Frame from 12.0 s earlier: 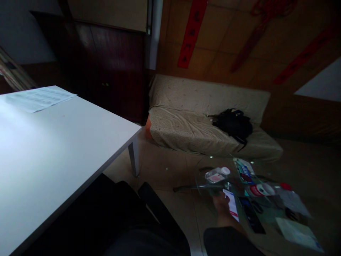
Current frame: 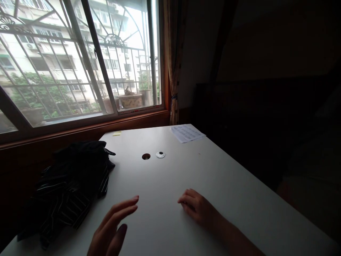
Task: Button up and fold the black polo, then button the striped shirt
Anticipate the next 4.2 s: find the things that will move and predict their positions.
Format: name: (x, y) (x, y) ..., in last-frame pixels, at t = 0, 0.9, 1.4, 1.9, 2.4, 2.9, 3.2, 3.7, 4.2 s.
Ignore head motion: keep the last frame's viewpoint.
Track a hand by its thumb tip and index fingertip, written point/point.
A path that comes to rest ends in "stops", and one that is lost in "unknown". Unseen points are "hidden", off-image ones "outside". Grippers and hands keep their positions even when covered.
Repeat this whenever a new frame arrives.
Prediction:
left hand: (123, 225)/(133, 206) (154, 211)/(156, 183) unknown
right hand: (185, 205)/(179, 205) (161, 212)/(156, 183) stops

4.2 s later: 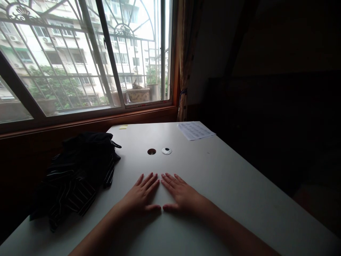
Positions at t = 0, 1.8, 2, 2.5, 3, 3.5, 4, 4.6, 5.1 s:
black polo shirt: (87, 155) (87, 155) (89, 156) (108, 153) (145, 179) (156, 178) (172, 192) (174, 194) (167, 174)

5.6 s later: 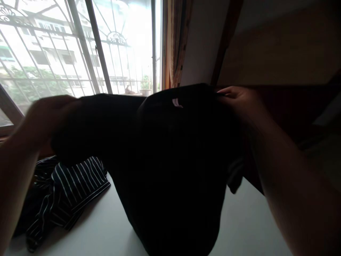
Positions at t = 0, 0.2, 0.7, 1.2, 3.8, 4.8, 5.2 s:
black polo shirt: (168, 171) (158, 183) (158, 191) (162, 188) (167, 224) (167, 219) (166, 220)
right hand: (217, 97)/(216, 96) (193, 117)/(191, 114) (185, 230)/(183, 218) (188, 205)/(185, 208) (223, 212)/(220, 215) (217, 174)/(211, 169) (185, 173)/(175, 166)

